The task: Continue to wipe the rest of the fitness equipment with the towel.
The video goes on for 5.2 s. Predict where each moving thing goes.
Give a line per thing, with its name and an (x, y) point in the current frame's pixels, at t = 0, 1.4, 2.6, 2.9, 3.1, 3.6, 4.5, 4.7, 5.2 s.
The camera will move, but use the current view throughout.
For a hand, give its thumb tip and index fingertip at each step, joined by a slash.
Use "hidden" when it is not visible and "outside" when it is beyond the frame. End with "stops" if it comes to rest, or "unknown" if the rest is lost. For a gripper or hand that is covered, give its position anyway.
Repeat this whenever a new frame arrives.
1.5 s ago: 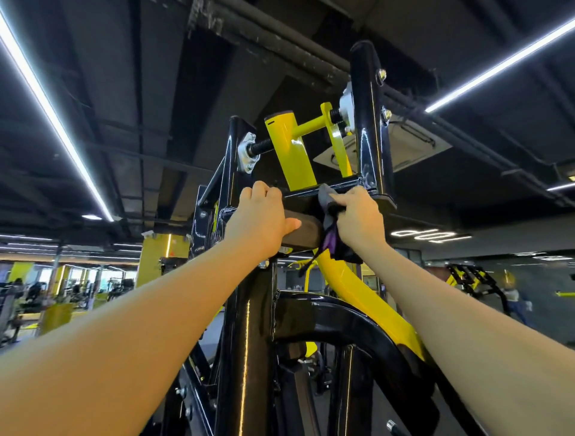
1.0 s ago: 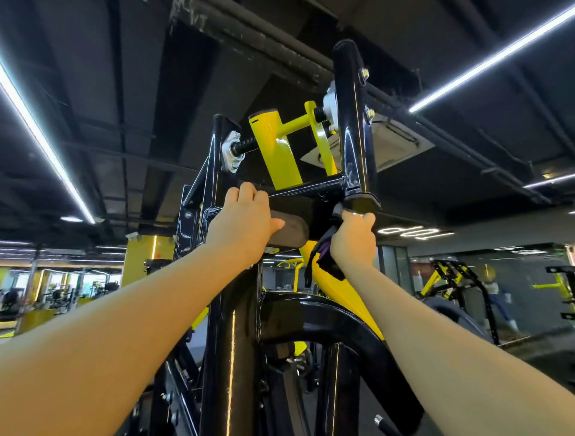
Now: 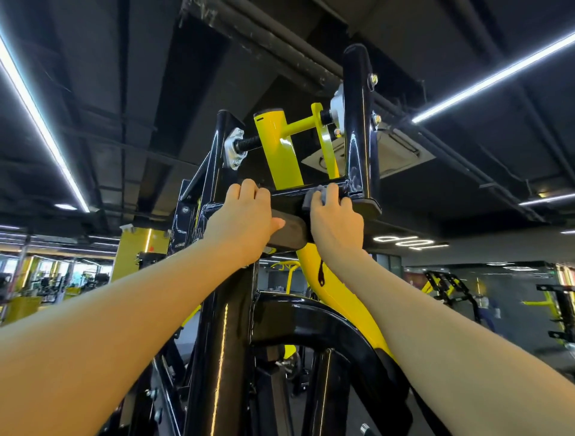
gray and purple towel: (314, 202) (304, 192) (338, 180) (346, 199) (357, 205) (337, 219) (335, 203) (329, 205) (364, 224)
left hand: (285, 213)/(268, 182) (284, 212)/(268, 184) (328, 224)/(301, 195) (327, 220)/(304, 197) (328, 221)/(306, 197) (328, 221)/(306, 188) (327, 225)/(302, 197) stops
right hand: (322, 220)/(326, 197) (313, 192)/(304, 177) (335, 173)/(340, 164) (353, 202)/(349, 180) (342, 178)/(341, 171) (316, 190)/(306, 176) (330, 190)/(328, 190) (330, 205)/(333, 200) (328, 196)/(331, 192)

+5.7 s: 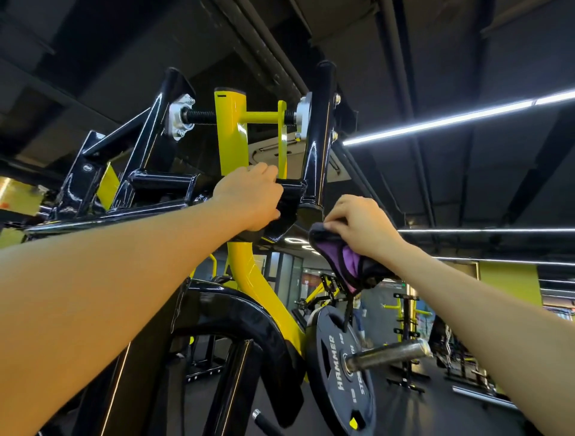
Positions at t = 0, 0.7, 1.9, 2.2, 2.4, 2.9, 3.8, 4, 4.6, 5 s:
gray and purple towel: (348, 259) (340, 277) (319, 184) (283, 185) (277, 191) (302, 199) (281, 209) (282, 226) (291, 216) (308, 206)
left hand: (287, 207)/(278, 187) (314, 232)/(324, 235) (306, 174)/(294, 186) (265, 188)/(256, 187) (263, 186)/(255, 186) (266, 189)/(256, 189) stops
right hand: (323, 219)/(321, 222) (348, 248)/(352, 261) (332, 185)/(329, 163) (279, 171)/(284, 172) (269, 171)/(285, 182) (313, 216)/(307, 201) (279, 213)/(282, 191) (284, 224)/(288, 210) (302, 225)/(302, 204) (309, 220)/(313, 187)

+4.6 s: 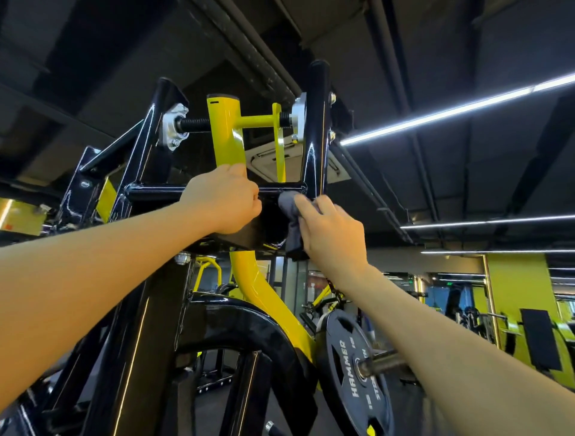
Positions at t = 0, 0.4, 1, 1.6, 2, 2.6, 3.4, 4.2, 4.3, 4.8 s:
gray and purple towel: (293, 220) (310, 208) (314, 246) (277, 183) (274, 196) (320, 182) (215, 177) (214, 212) (241, 209) (226, 212)
left hand: (263, 192)/(252, 195) (263, 193)/(251, 197) (264, 192)/(251, 197) (266, 193)/(254, 192) (264, 189)/(252, 190) (238, 177)/(233, 167) (141, 185)/(156, 179) (167, 206)/(180, 201) (164, 206)/(178, 203) (159, 205)/(174, 201)
right hand: (305, 229)/(303, 207) (311, 223)/(313, 189) (324, 242)/(322, 234) (272, 193)/(268, 173) (284, 210)/(257, 189) (334, 184)/(309, 162) (208, 147)/(216, 138) (217, 192)/(216, 204) (240, 184)/(239, 190) (231, 180)/(218, 198)

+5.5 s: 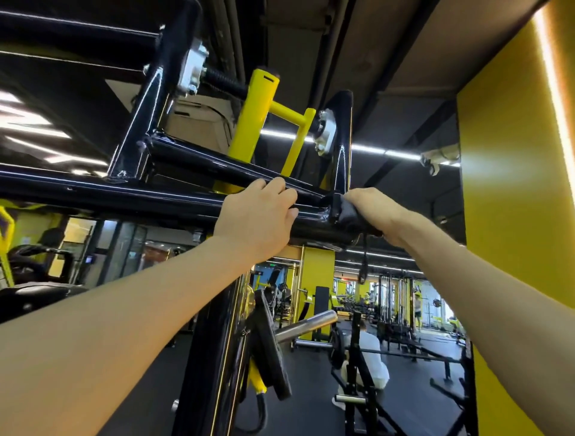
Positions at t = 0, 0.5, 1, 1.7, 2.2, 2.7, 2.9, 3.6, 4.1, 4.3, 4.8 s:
gray and purple towel: (350, 218) (345, 223) (339, 222) (362, 220) (376, 242) (271, 196) (311, 220) (321, 220) (322, 224) (327, 227) (325, 223)
left hand: (296, 198)/(293, 193) (297, 201)/(292, 189) (297, 200)/(294, 187) (282, 236)/(293, 185) (321, 235)/(310, 213) (274, 157)/(249, 169) (318, 183)/(295, 171) (341, 216)/(320, 217) (343, 221)/(312, 213) (334, 231)/(320, 217) (342, 222)/(318, 217)
right hand: (340, 202)/(341, 214) (351, 250)/(345, 236) (353, 231)/(345, 221) (366, 255)/(362, 228) (387, 246)/(377, 225) (378, 203)/(384, 188) (388, 211)/(392, 195) (359, 220)/(353, 204) (360, 211)/(350, 207) (365, 211)/(352, 203) (370, 212)/(355, 201)

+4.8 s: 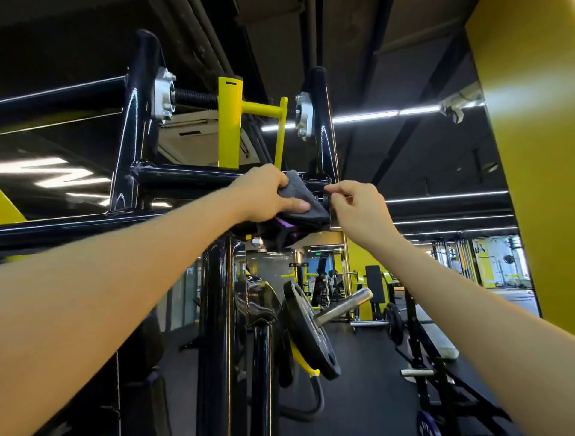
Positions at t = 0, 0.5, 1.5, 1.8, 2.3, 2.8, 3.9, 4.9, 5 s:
gray and purple towel: (293, 209) (293, 211) (300, 187) (305, 197) (295, 223) (332, 212) (254, 188) (292, 201) (292, 204)
left hand: (310, 204)/(285, 204) (313, 207)/(286, 204) (290, 167)/(289, 167) (315, 169)/(300, 199) (285, 244)/(290, 232) (323, 218)/(330, 219) (237, 199)/(248, 180) (303, 185)/(281, 189) (304, 195)/(283, 188)
right hand: (338, 188)/(324, 180) (335, 187)/(323, 182) (336, 191)/(324, 182) (334, 192)/(318, 194) (338, 194)/(327, 180) (353, 207)/(345, 221) (348, 174)/(335, 173) (314, 155)/(309, 152) (316, 159)/(310, 155)

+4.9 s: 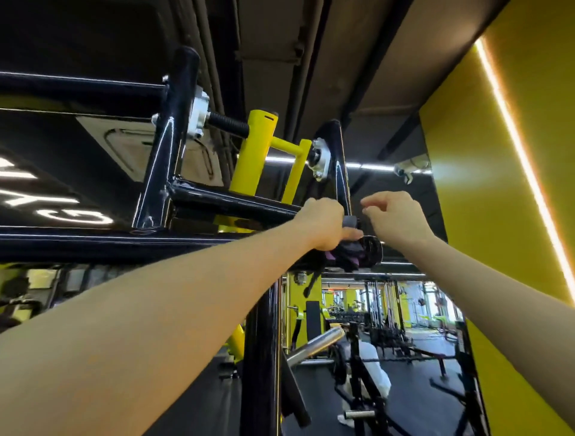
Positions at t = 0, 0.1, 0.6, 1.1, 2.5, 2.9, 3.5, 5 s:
gray and purple towel: (345, 243) (345, 245) (344, 241) (283, 204) (203, 187) (207, 186) (188, 192) (165, 227)
left hand: (361, 229)/(334, 229) (360, 239)/(336, 228) (355, 234)/(336, 234) (302, 193)/(296, 187) (217, 172)/(193, 176) (219, 171)/(196, 174) (197, 190)/(180, 181) (188, 218)/(197, 209)
right hand: (372, 204)/(360, 199) (374, 207)/(362, 202) (380, 194)/(367, 188) (334, 187)/(320, 182) (237, 209)/(231, 195) (236, 212)/(231, 197) (237, 212)/(231, 197) (231, 216)/(232, 195)

